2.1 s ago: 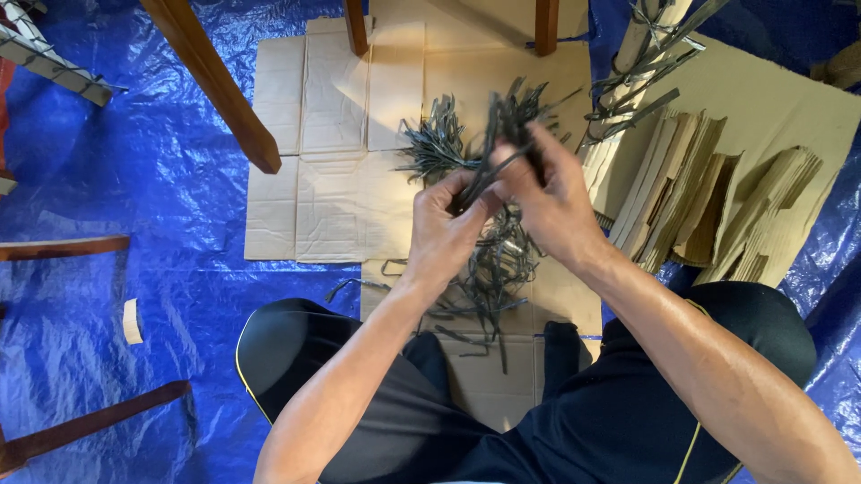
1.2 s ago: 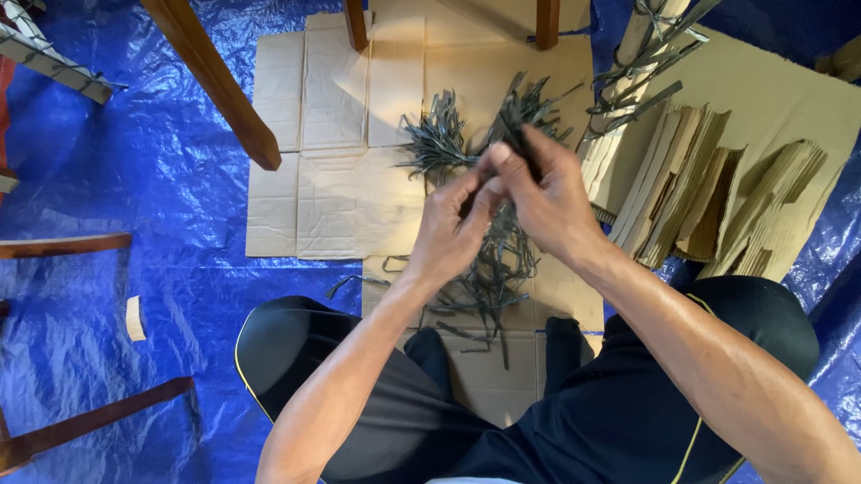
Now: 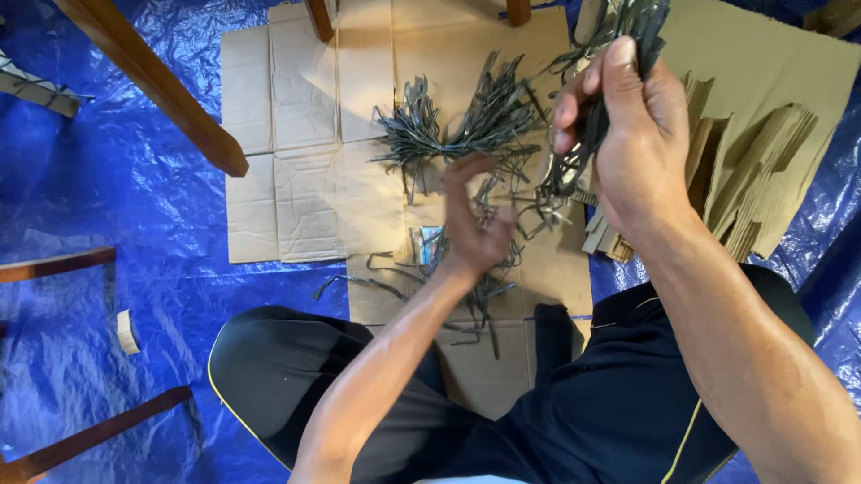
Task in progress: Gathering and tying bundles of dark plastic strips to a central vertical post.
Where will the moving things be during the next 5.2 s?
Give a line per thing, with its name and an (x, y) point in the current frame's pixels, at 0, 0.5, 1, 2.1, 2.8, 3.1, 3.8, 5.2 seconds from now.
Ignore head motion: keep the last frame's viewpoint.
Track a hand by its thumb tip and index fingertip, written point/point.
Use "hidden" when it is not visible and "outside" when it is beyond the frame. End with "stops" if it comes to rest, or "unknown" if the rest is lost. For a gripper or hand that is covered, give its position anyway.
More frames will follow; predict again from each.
bundle of dark plastic strips: (599, 114) (671, 120) (678, 132) (648, 162) (600, 112) (641, 123) (597, 135) (523, 156)
loose tangle of dark plastic strips: (478, 266) (478, 266) (478, 266) (478, 266) (478, 266) (478, 266) (453, 240) (409, 230)
left hand: (511, 198)/(489, 162) (496, 216)/(494, 210) (497, 259)/(485, 237) (479, 203)/(481, 205) (503, 199)/(509, 191) (469, 194)/(465, 202) (460, 220)/(450, 209) (435, 194)/(440, 180)
right hand: (627, 44)/(594, 91) (731, 29)/(675, 93) (691, 61)/(661, 117) (623, 122)/(642, 163) (604, 71)/(583, 91) (670, 52)/(634, 87) (558, 129)/(573, 128) (498, 132)/(478, 157)

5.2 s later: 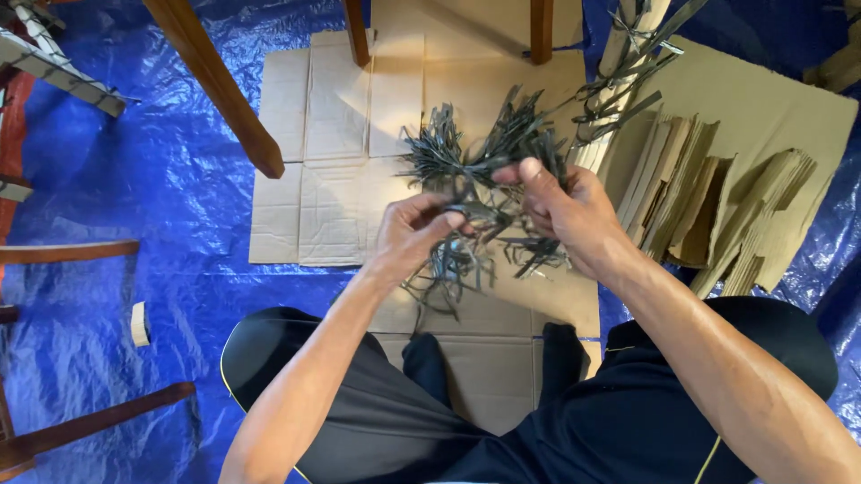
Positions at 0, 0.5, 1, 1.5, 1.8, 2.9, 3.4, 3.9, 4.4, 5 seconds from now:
bundle of dark plastic strips: (545, 188) (605, 163) (614, 169) (547, 177) (579, 160) (539, 163) (538, 169) (540, 166) (532, 166) (483, 194)
loose tangle of dark plastic strips: (460, 242) (450, 228) (450, 224) (468, 234) (460, 231) (454, 229) (464, 234) (468, 233) (463, 237) (448, 244)
left hand: (459, 218)/(463, 206) (453, 209)/(455, 198) (431, 186)/(442, 179) (459, 199)/(471, 199) (454, 197)/(464, 196) (429, 180)/(439, 174) (498, 206)/(503, 200) (470, 185)/(481, 181) (470, 187)/(496, 186) (444, 159)/(475, 121)
right hand: (524, 166)/(503, 187) (626, 116)/(619, 135) (618, 111)/(607, 145) (510, 161)/(512, 180) (563, 127)/(549, 119) (518, 160)/(517, 124) (515, 163)/(505, 140) (515, 149)/(510, 156) (507, 159)/(513, 168) (468, 211)/(473, 189)

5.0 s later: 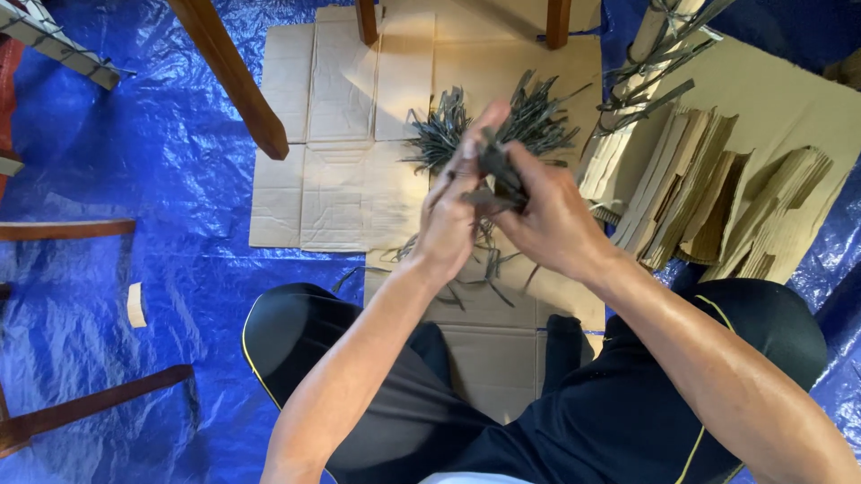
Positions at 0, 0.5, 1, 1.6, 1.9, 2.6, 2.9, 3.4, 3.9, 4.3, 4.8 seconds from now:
bundle of dark plastic strips: (503, 181) (607, 150) (678, 160) (577, 180) (592, 168) (578, 177) (569, 184) (563, 183) (612, 144) (645, 126) (680, 117)
loose tangle of dark plastic strips: (460, 235) (460, 235) (460, 235) (474, 222) (470, 238) (466, 203) (478, 183) (484, 216) stops
left hand: (466, 142)/(498, 103) (588, 233)/(580, 209) (521, 240)/(514, 222) (476, 172)/(479, 160) (466, 237)/(488, 230) (447, 174)/(445, 172) (442, 160)/(437, 151) (478, 228)/(477, 222) (460, 238)/(460, 227) (453, 238)/(461, 228) (406, 172)/(416, 162)
right hand: (486, 199)/(492, 175) (592, 112)/(582, 137) (670, 117)/(678, 163) (552, 151)/(551, 183) (571, 153)/(566, 172) (552, 153)/(567, 198) (547, 151)/(535, 188) (574, 130)/(531, 137) (632, 83)/(601, 95) (679, 62)/(642, 85) (731, 40)/(702, 55)

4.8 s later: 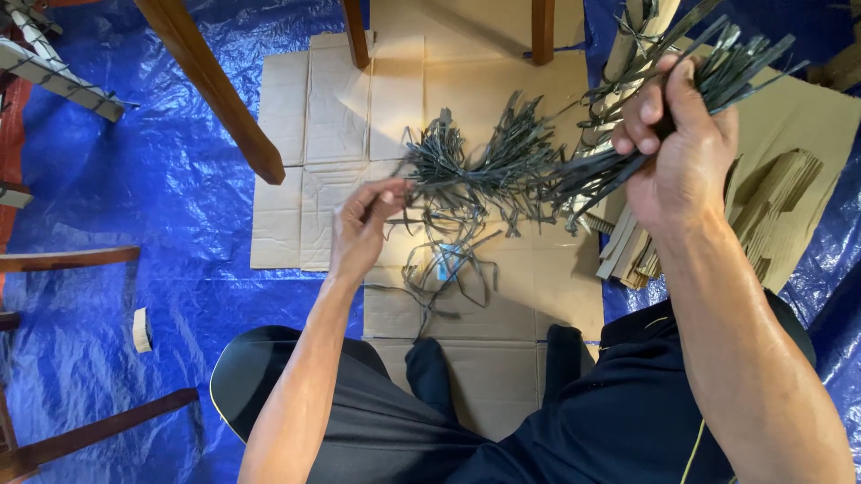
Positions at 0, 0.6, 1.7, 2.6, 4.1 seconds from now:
bundle of dark plastic strips: (646, 134) (549, 202) (631, 146) (611, 163) (526, 166)
left hand: (393, 192)/(403, 181) (398, 194)/(410, 189) (434, 252)/(453, 253) (446, 219)/(437, 216) (485, 234)/(483, 233)
right hand: (686, 63)/(662, 77) (540, 145)/(524, 180) (666, 73)/(634, 108) (591, 120)/(584, 150) (495, 154)/(491, 158)

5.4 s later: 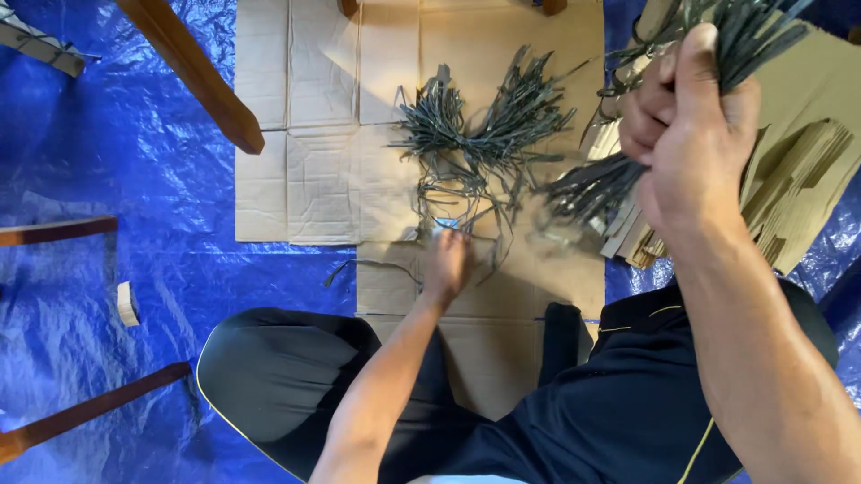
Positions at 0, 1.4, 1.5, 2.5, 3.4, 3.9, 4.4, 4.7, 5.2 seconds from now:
bundle of dark plastic strips: (666, 121) (584, 140) (581, 144) (545, 185) (628, 157) (548, 208) (595, 166) (624, 162) (662, 150)
single dark plastic strip: (370, 262) (370, 262) (370, 262) (490, 240) hidden hidden hidden hidden hidden
left hand: (473, 250)/(468, 236) (447, 262)/(434, 258) (446, 296)/(435, 274) (475, 213)/(474, 201) (444, 231)/(432, 216) (484, 191)/(492, 173) (496, 249)/(507, 239) (503, 255)/(513, 245) (499, 256)/(504, 253)
right hand: (709, 34)/(669, 86) (567, 91)/(550, 124) (564, 94)/(549, 127) (509, 134)/(500, 166) (614, 95)/(609, 144) (535, 153)/(504, 169) (618, 98)/(571, 113) (646, 86)/(613, 111) (678, 83)/(649, 124)

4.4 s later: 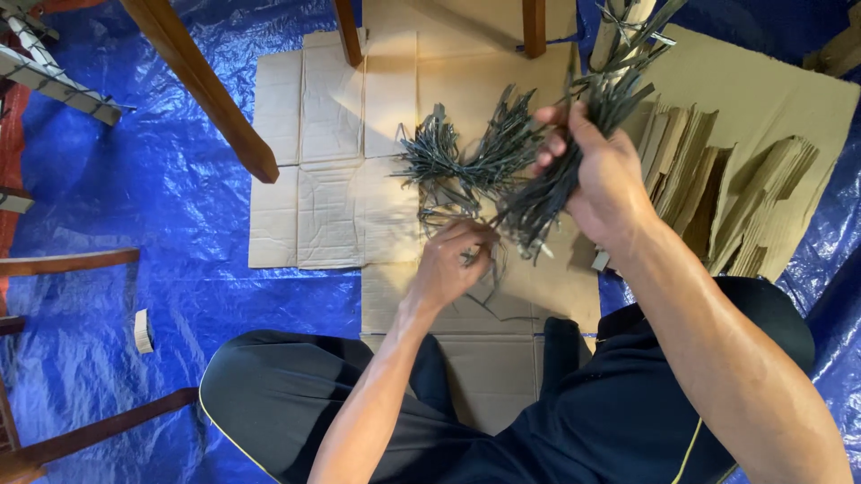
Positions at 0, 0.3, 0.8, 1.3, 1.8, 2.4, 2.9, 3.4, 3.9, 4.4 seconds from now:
bundle of dark plastic strips: (568, 164) (591, 159) (621, 146) (599, 158) (562, 170) (541, 177) (537, 194) (617, 164) (627, 193) (618, 190)
left hand: (487, 247)/(497, 237) (495, 256)/(504, 246) (494, 263)/(499, 260) (446, 244)/(449, 228) (439, 165)/(442, 156) (433, 174)/(438, 162) (430, 183)/(434, 175) (497, 234)/(510, 227) (509, 230)/(509, 223) (462, 237)/(470, 240)
right hand: (582, 105)/(544, 120) (604, 94)/(578, 116) (627, 89)/(608, 125) (571, 129)/(593, 164) (538, 145)/(529, 172) (524, 159)/(514, 145) (526, 147)/(511, 168) (635, 92)/(615, 120) (597, 168)/(615, 191) (587, 170)/(602, 187)

